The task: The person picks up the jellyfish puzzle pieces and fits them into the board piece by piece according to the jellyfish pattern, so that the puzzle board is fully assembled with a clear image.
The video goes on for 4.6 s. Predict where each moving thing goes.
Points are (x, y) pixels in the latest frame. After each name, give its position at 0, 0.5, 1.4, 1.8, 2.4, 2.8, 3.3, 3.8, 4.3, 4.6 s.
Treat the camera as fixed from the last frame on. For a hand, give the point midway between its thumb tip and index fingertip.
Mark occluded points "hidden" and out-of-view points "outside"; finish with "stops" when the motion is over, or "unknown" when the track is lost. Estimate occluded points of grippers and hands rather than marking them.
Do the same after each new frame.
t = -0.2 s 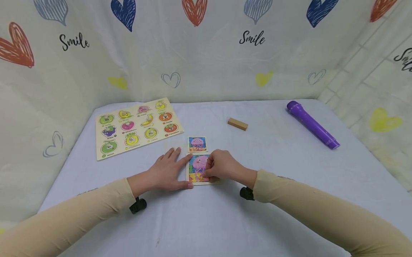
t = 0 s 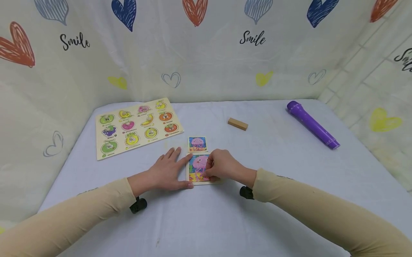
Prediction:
blue and yellow jigsaw piece: (261, 178) (261, 178) (261, 178) (261, 178) (261, 178) (261, 178) (261, 178) (260, 177) (258, 177) (244, 175)
right hand: (210, 175) (210, 174) (208, 176) (210, 177) (213, 185) (221, 178) (261, 167) (264, 178) (263, 176) (249, 172)

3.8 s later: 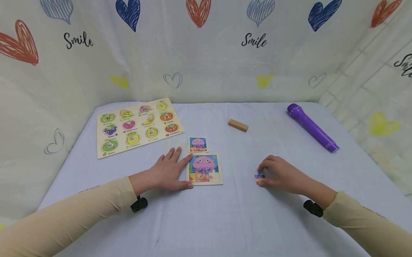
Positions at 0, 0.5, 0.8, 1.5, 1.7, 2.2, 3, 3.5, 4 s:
blue and yellow jigsaw piece: (260, 178) (258, 178) (244, 176) (216, 176) stops
right hand: (264, 179) (263, 177) (249, 173) (221, 175) (221, 175) (221, 176) (221, 172) stops

